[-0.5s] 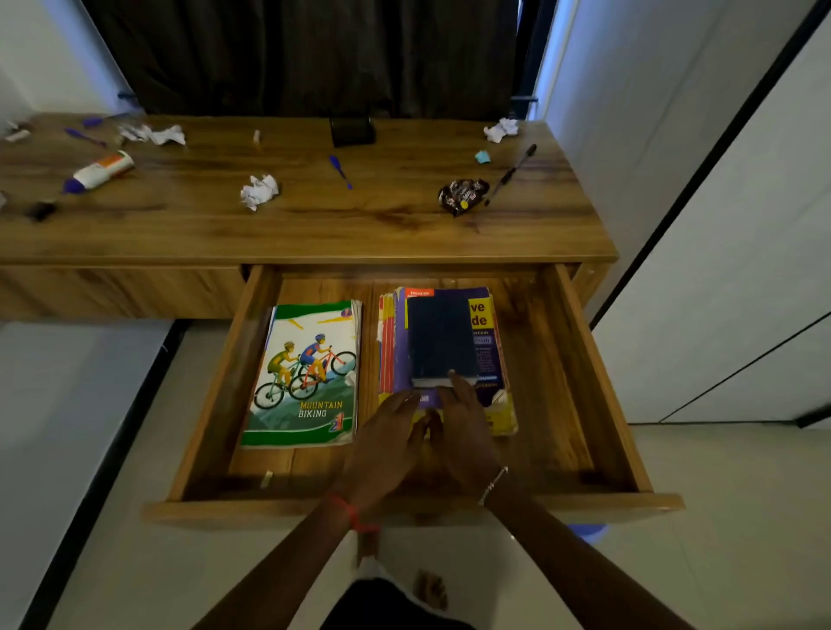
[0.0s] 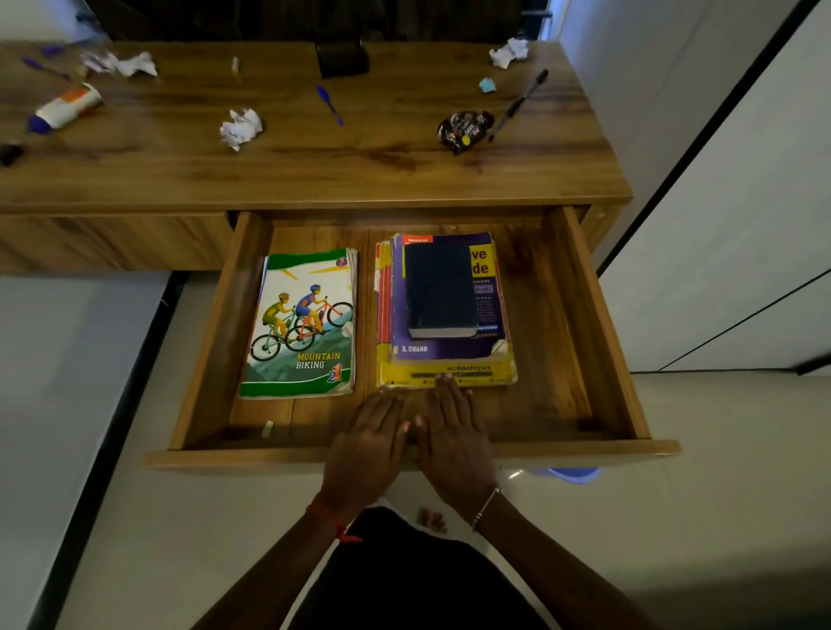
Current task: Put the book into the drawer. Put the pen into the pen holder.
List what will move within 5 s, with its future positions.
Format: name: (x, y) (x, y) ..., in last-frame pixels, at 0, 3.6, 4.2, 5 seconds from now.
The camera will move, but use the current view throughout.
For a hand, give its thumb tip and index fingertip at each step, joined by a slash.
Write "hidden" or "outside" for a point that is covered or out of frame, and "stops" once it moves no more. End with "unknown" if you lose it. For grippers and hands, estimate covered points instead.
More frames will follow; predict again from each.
wooden drawer with books: (413, 351) (398, 213) (406, 211) (406, 211)
left hand: (408, 414)/(403, 411) (353, 185)/(359, 194) (312, 173)/(315, 166) (299, 105)/(299, 97)
right hand: (420, 405)/(423, 401) (443, 195)/(435, 194) (372, 157)/(357, 164) (342, 87)/(340, 96)

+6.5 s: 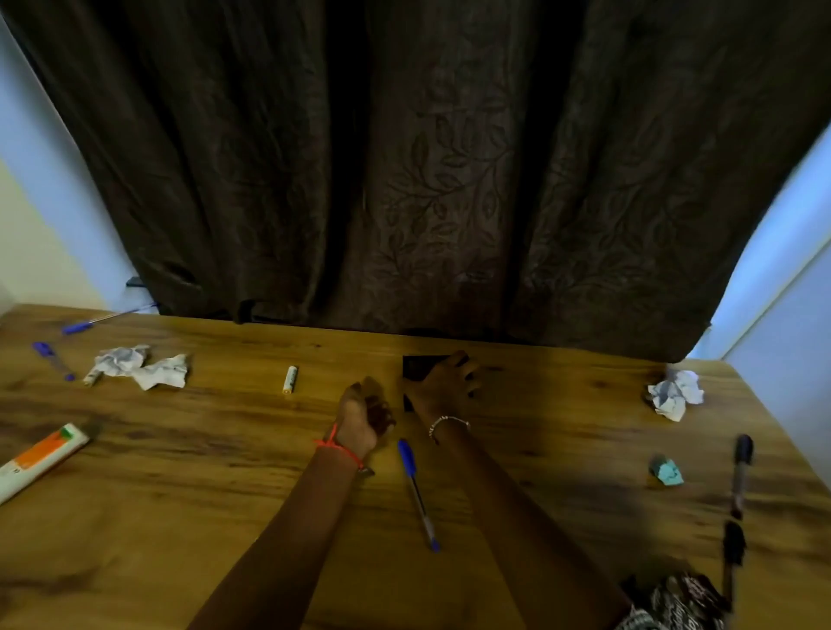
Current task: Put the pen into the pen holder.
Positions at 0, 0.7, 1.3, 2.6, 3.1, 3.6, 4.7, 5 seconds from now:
black mesh pen holder: (426, 377) (569, 396) (610, 407) stops
black-capped pen: (731, 561) (731, 561) (731, 561) (658, 469) (627, 434) (521, 409) (201, 487) (9, 551)
black-capped pen: (740, 474) (740, 474) (740, 474) (739, 475) (700, 385) (519, 394) (220, 480) (43, 539)
blue-capped pen: (418, 494) (418, 494) (418, 494) (418, 494) (418, 494) (418, 494) (223, 501) (36, 566)
left hand: (362, 384)/(383, 397) (514, 383)/(538, 389) (566, 382)/(584, 399) (696, 487)/(713, 482) (656, 436)/(679, 446) (536, 401)/(559, 411) (210, 473)/(222, 496) (29, 561)/(39, 552)
right hand: (398, 377)/(465, 351) (608, 388)/(583, 391) (646, 395)/(622, 406) (744, 470)/(772, 477) (705, 391)/(711, 405) (513, 404)/(514, 407) (211, 508)/(229, 507) (72, 522)/(71, 531)

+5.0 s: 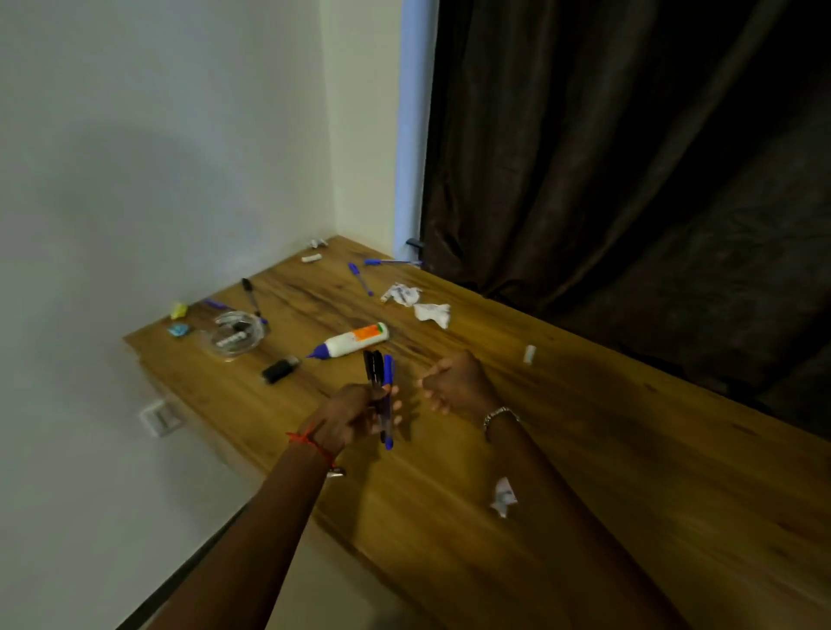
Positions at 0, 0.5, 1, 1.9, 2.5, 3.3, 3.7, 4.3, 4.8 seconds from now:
black-capped pen: (373, 383) (235, 360) (184, 321) (247, 282) (266, 282) (315, 286) (373, 303) (445, 394) (605, 471)
black-capped pen: (380, 387) (243, 362) (191, 320) (252, 282) (271, 282) (319, 287) (374, 302) (448, 393) (610, 475)
blue-capped pen: (388, 400) (247, 371) (195, 317) (255, 280) (274, 281) (321, 287) (373, 299) (449, 394) (615, 482)
black-capped pen: (253, 300) (253, 300) (253, 300) (313, 243) (365, 247) (334, 258) (375, 299) (448, 391) (612, 473)
blue-capped pen: (225, 309) (225, 309) (225, 309) (315, 244) (364, 248) (333, 266) (376, 299) (452, 391) (619, 480)
blue-capped pen: (387, 262) (387, 262) (387, 262) (387, 262) (368, 249) (333, 267) (377, 299) (454, 392) (622, 482)
blue-capped pen: (360, 278) (360, 278) (360, 278) (360, 278) (360, 278) (335, 270) (377, 301) (454, 395) (618, 487)
left hand: (387, 394)/(396, 392) (249, 363)/(258, 359) (196, 310)/(208, 308) (254, 271)/(264, 273) (274, 273)/(282, 275) (315, 280)/(324, 279) (372, 314)/(378, 308) (472, 403)/(466, 406) (638, 459)/(642, 481)
right hand: (420, 382)/(424, 387) (308, 347)/(307, 356) (246, 294)/(255, 287) (317, 246)/(319, 246) (367, 255)/(373, 254) (328, 264)/(329, 263) (374, 310)/(378, 313) (446, 418)/(450, 413) (677, 531)/(630, 521)

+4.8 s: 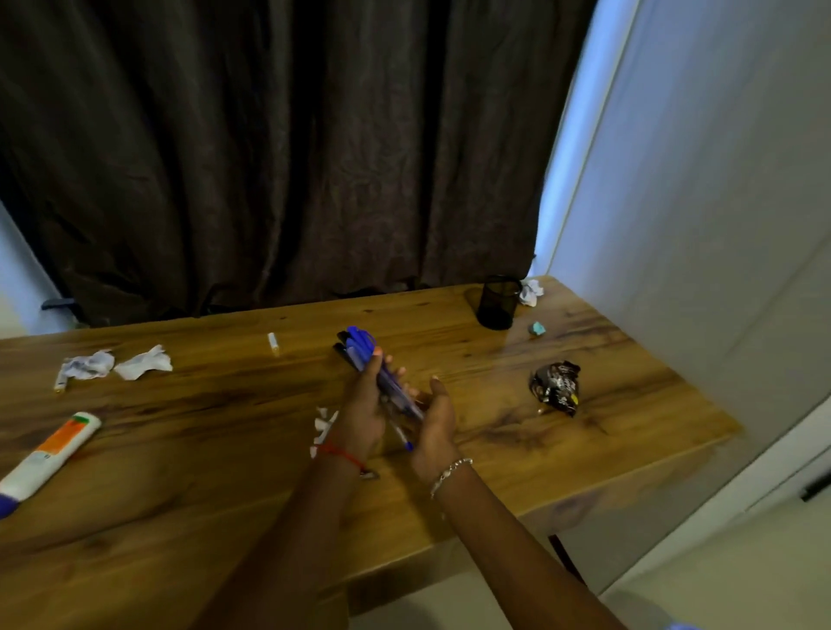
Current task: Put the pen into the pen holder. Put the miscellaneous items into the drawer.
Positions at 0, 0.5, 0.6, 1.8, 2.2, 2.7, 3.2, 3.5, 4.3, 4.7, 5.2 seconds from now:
black-capped pen: (373, 377) (484, 332) (491, 319) (497, 290) (501, 289) (501, 289) (501, 289) (501, 289) hidden hidden hidden
black-capped pen: (377, 377) (487, 332) (494, 318) (500, 289) (504, 289) (504, 289) (504, 289) (504, 289) hidden hidden hidden
blue-capped pen: (380, 377) (490, 331) (498, 317) (498, 288) (496, 288) (496, 288) (496, 288) (496, 288) hidden hidden hidden
black-capped pen: (377, 374) (489, 327) (496, 314) (500, 286) (500, 285) (500, 285) (500, 285) (500, 285) hidden hidden hidden
blue-capped pen: (382, 374) (493, 326) (501, 313) (498, 286) (495, 286) (495, 286) (495, 286) (495, 286) hidden hidden hidden
blue-capped pen: (384, 374) (494, 327) (501, 314) (498, 285) (493, 284) (493, 284) (493, 284) (493, 284) hidden hidden hidden
blue-capped pen: (384, 379) (494, 331) (501, 318) (501, 288) (501, 290) (501, 290) (501, 290) (501, 290) hidden hidden hidden
left hand: (383, 353)/(392, 363) (501, 316)/(505, 316) (501, 305)/(503, 311) (498, 248)/(495, 252) (463, 257)/(471, 251) (425, 278)/(435, 276) (354, 369)/(359, 368) (234, 442)/(243, 432) outside outside outside
right hand: (423, 377)/(401, 392) (501, 304)/(479, 324) (500, 296)/(489, 305) (515, 270)/(511, 263) (533, 262)/(529, 263) (492, 286)/(478, 269) (391, 380)/(373, 371) (274, 425)/(272, 409) outside outside outside

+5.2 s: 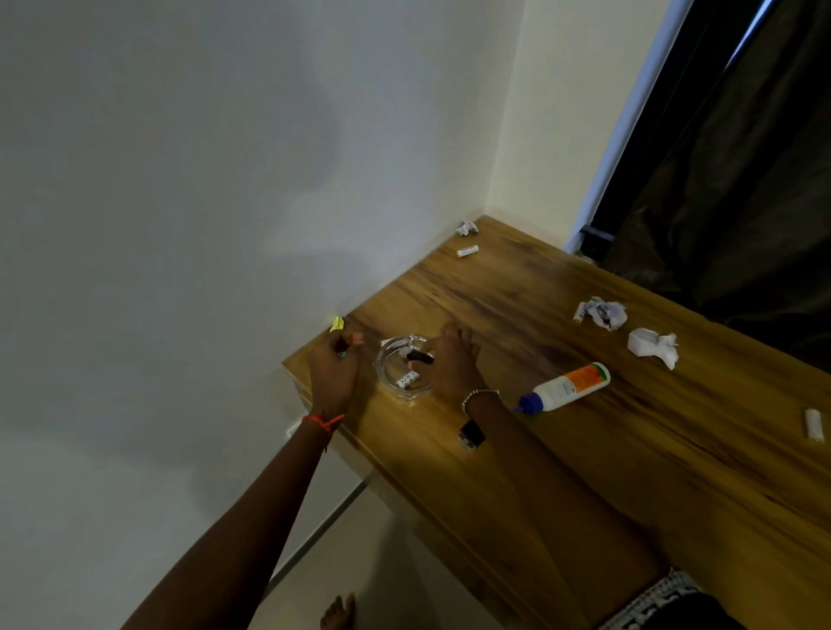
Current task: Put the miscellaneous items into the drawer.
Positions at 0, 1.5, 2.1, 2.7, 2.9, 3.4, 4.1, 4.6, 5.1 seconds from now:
small black USB stick: (419, 356) (470, 347) stops
white battery: (395, 342) (395, 342) (396, 323) (398, 305) (407, 287) (428, 275) (481, 302) (428, 318) (429, 366)
white battery: (467, 251) (467, 251) (467, 251) (467, 251) (467, 251) (465, 258) (487, 298) (433, 316) (432, 364)
white battery: (580, 312) (580, 312) (580, 312) (580, 312) (580, 312) (580, 312) (580, 311) (461, 317) (434, 363)
left hand: (355, 341)/(362, 338) (347, 311)/(353, 309) (346, 310)/(355, 306) (390, 296)/(404, 300) (407, 274)/(422, 277) (427, 258)/(441, 261) (491, 300)/(493, 286) (432, 320)/(440, 310) (409, 356)/(417, 348)
right hand: (408, 361)/(421, 358) (412, 380)/(403, 372) (376, 330)/(402, 314) (422, 284)/(432, 283) (451, 272)/(455, 257) (471, 250)/(474, 250) (582, 314)/(598, 319) (473, 312)/(470, 324) (424, 369)/(445, 360)

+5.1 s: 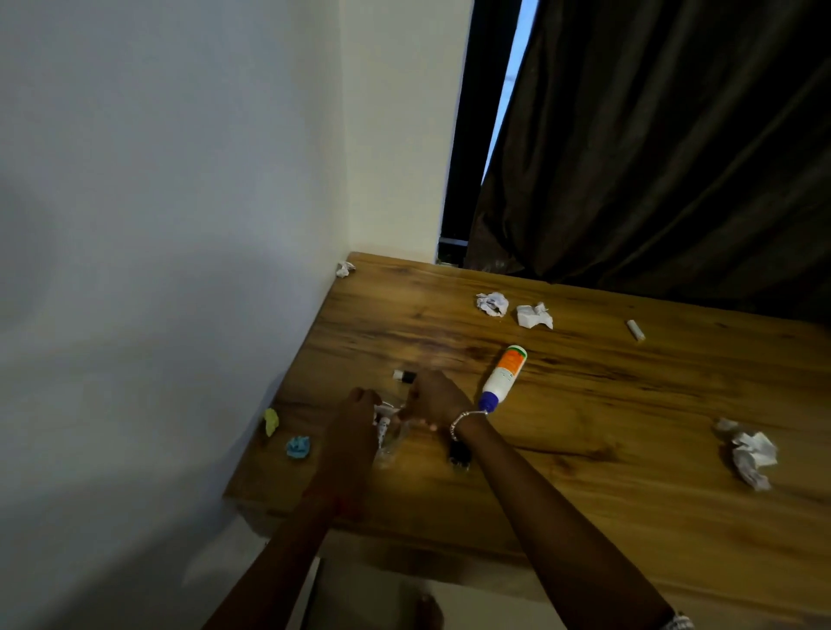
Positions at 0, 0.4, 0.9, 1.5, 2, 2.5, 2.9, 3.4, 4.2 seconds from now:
white battery: (387, 409) (366, 413) stops
white battery: (391, 408) (374, 420) stops
white battery: (635, 330) (635, 330) (634, 327) (500, 291) (375, 402) (382, 410) stops
empty wooden drawer: (474, 565) (474, 565) (474, 565) (474, 565) (474, 565) (474, 565) (474, 565) (518, 588) outside
left hand: (373, 412)/(375, 401) (395, 407)/(381, 401) (394, 403)/(367, 399) (370, 417)/(359, 390) (380, 419)/(358, 397) (347, 421)/(328, 415) (394, 518)/(410, 535) (389, 563)/(420, 573) outside/(404, 626)
right hand: (395, 418)/(404, 400) (492, 372)/(498, 376) (620, 343)/(630, 328) (519, 300)/(515, 293) (390, 395)/(378, 394) (392, 417)/(363, 399) (478, 470)/(460, 471) (561, 593)/(534, 586) outside

